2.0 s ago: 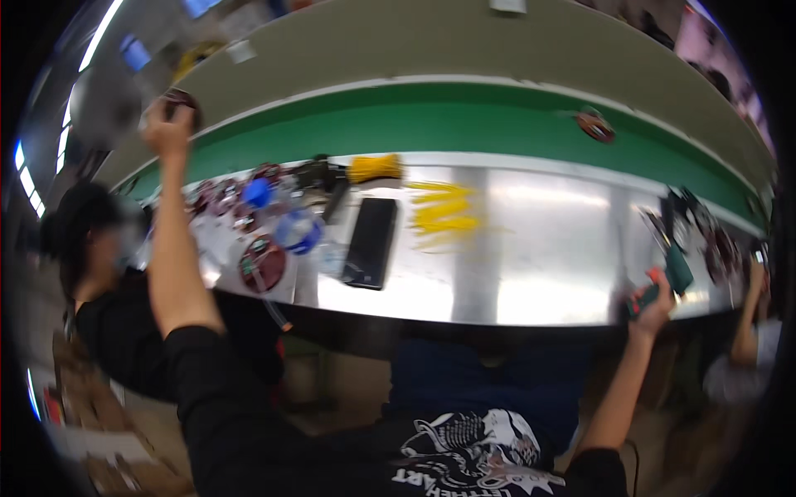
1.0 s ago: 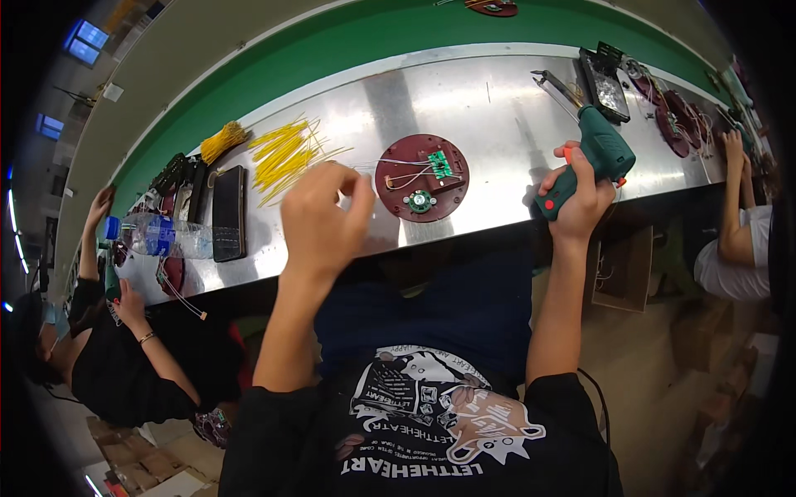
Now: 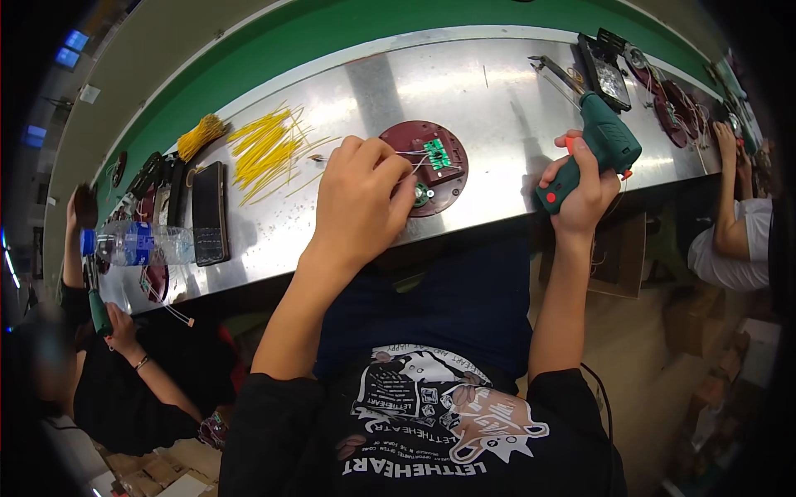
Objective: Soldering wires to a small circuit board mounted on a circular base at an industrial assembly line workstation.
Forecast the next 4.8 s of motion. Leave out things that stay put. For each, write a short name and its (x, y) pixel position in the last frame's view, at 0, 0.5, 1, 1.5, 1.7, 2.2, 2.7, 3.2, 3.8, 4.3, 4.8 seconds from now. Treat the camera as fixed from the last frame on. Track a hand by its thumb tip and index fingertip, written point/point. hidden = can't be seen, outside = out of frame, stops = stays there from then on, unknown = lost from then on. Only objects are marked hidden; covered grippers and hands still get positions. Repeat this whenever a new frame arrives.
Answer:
green soldering gun: (602, 128) (604, 129) (606, 131) (605, 131) (604, 128) (607, 148) (590, 200) (588, 190) (590, 189) (611, 170) (604, 123)
round maroon base with circuit board: (422, 168) (423, 171) (423, 170) (425, 168) (424, 165) (443, 165) stops
left hand: (406, 177)/(405, 166) (420, 169)/(417, 161) (421, 178)/(423, 162) (434, 182)/(432, 171) (432, 180)/(432, 168) (410, 159)/(413, 147) (427, 165)/(437, 152) stops
right hand: (579, 140)/(571, 132) (582, 141)/(573, 132) (584, 142)/(574, 133) (584, 141)/(573, 132) (583, 140)/(574, 131) (589, 178)/(583, 142) (577, 236)/(565, 199) (577, 233)/(564, 199) (577, 230)/(569, 198) (599, 209)/(586, 170) (601, 148)/(574, 138)

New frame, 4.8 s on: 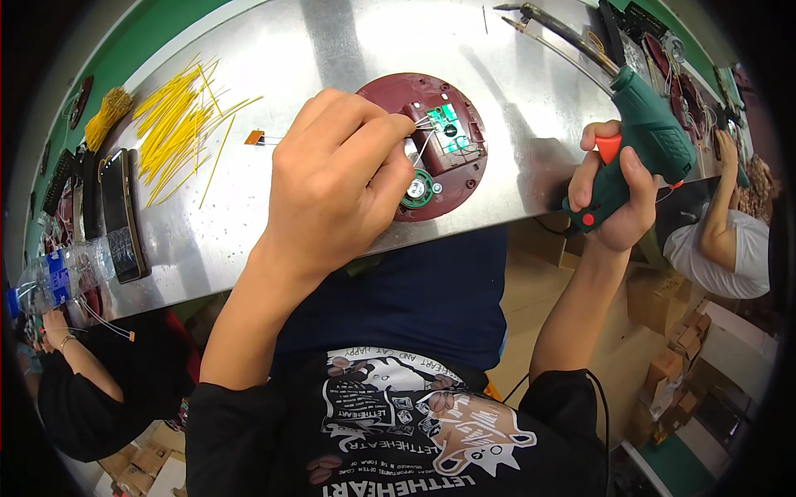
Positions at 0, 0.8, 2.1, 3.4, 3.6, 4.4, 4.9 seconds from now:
round maroon base with circuit board: (411, 147) (410, 147) (419, 144) (386, 159) (386, 159) (381, 156) (337, 174)

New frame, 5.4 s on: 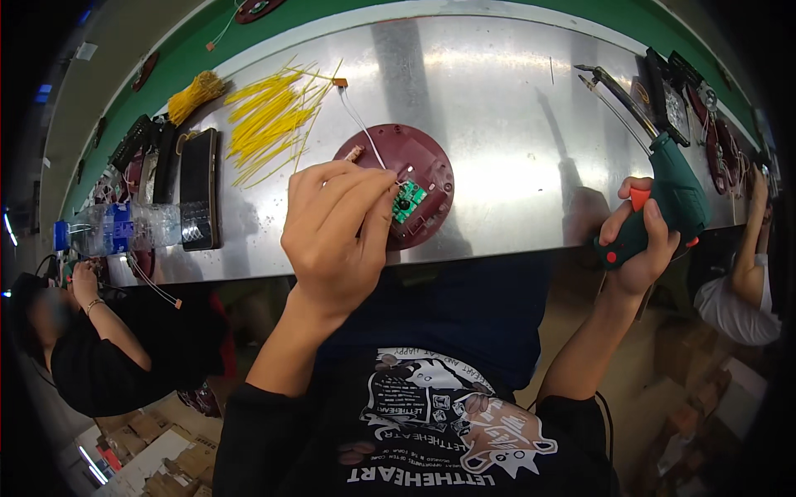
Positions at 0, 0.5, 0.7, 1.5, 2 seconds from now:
green soldering gun: (672, 180) (631, 217) (616, 235) (592, 246) (590, 243)
right hand: (655, 199)/(634, 180) (618, 262)/(599, 202) (600, 289)/(583, 219) (576, 297)/(561, 244) (576, 292)/(561, 248)

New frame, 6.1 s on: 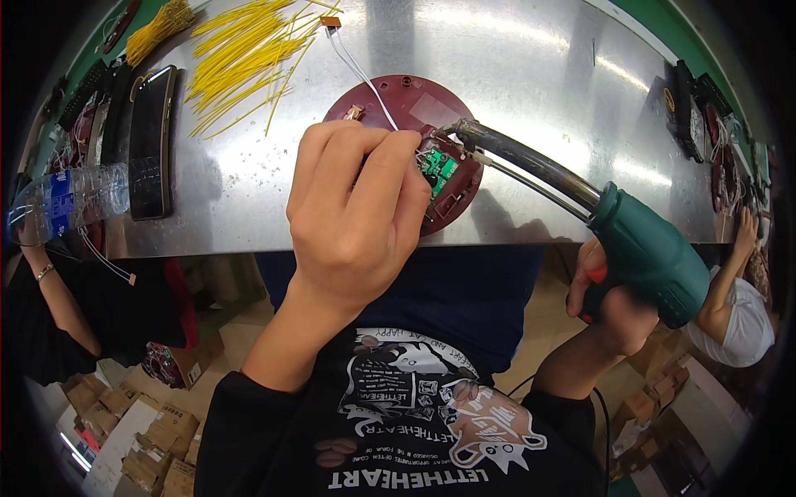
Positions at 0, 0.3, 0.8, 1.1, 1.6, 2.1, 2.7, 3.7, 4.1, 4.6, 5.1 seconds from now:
green soldering gun: (634, 240) (633, 239) (640, 238) (650, 231) (697, 160) (689, 158) (700, 218) (694, 241) (696, 224) stops
round maroon base with circuit board: (403, 155) (404, 156) (405, 156) (406, 155) (405, 155) (407, 152) (440, 127) stops
round maroon base with circuit board: hidden hidden hidden hidden hidden outside outside (632, 28) (594, 43) stops
round maroon base with circuit board: (121, 25) (121, 25) (121, 25) (121, 25) (121, 25) (121, 25) (121, 25) (121, 25) (121, 25) outside (662, 60)
right hand: (621, 298)/(599, 240) (620, 299)/(604, 235) (628, 296)/(601, 247) (638, 290)/(605, 235) (689, 182)/(656, 154) (683, 176)/(649, 155) (691, 214)/(675, 186) (683, 225)/(673, 198) (690, 213)/(677, 185) (683, 209)/(675, 194) (688, 206)/(679, 189)

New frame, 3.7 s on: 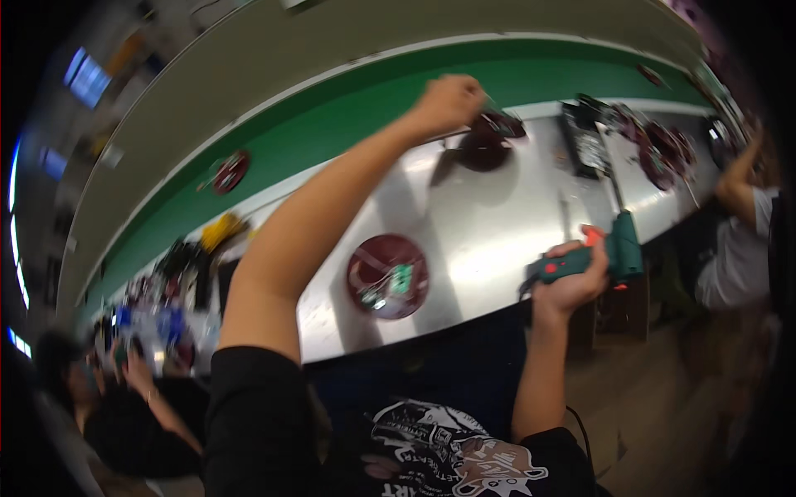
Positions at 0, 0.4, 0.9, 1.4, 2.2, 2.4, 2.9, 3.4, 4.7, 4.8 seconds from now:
green soldering gun: (621, 242) (612, 228) (610, 233) (609, 230) (610, 226) (610, 224) (558, 268) (523, 305) (552, 241) (559, 223)
round maroon base with circuit board: (496, 125) (476, 164) (476, 164) (476, 164) hidden hidden hidden hidden hidden hidden
round maroon base with circuit board: (230, 171) (230, 171) (270, 156) (481, 155) stops
short yellow wires: hidden hidden hidden hidden hidden (268, 249) (385, 284) (376, 283) stops
left hand: (483, 97)/(476, 102) (340, 118)/(341, 98) (271, 150)/(266, 136) (482, 159)/(484, 129) (284, 246)/(282, 242) (276, 241)/(274, 236) (374, 295)/(375, 286) (377, 292)/(376, 282) stops
right hand: (601, 240)/(585, 227) (599, 226)/(580, 216) (588, 230)/(581, 224) (590, 225)/(580, 218) (589, 227)/(574, 215) (590, 226)/(575, 213) (557, 299)/(543, 256) (510, 347)/(501, 311) (544, 277)/(530, 257) (551, 251)/(530, 239)

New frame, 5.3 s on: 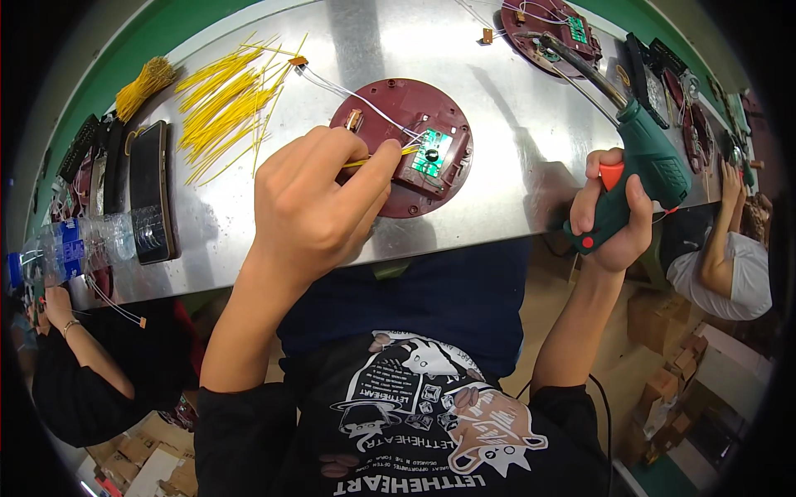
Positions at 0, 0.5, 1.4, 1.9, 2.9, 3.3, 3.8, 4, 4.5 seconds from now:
green soldering gun: (644, 147) (641, 148) (605, 256) (600, 250) (680, 172) (668, 150) (668, 155) (667, 156) (673, 166)
short yellow wires: (378, 158) (386, 152) (401, 155) (403, 153) (390, 155) (385, 160) (386, 158) (383, 158) (388, 154)
left hand: (375, 177)/(391, 148) (383, 160)/(380, 145) (387, 170)/(383, 163) (384, 172)/(382, 166) (381, 175)/(383, 162) (377, 175)/(387, 163) (385, 167)/(390, 157) (381, 169)/(378, 156) (394, 169)/(391, 109)
right hand: (638, 179)/(599, 155) (631, 179)/(595, 159) (582, 301)/(564, 243) (576, 298)/(561, 240) (669, 194)/(633, 158) (665, 164)/(633, 143) (663, 168)/(631, 145) stops

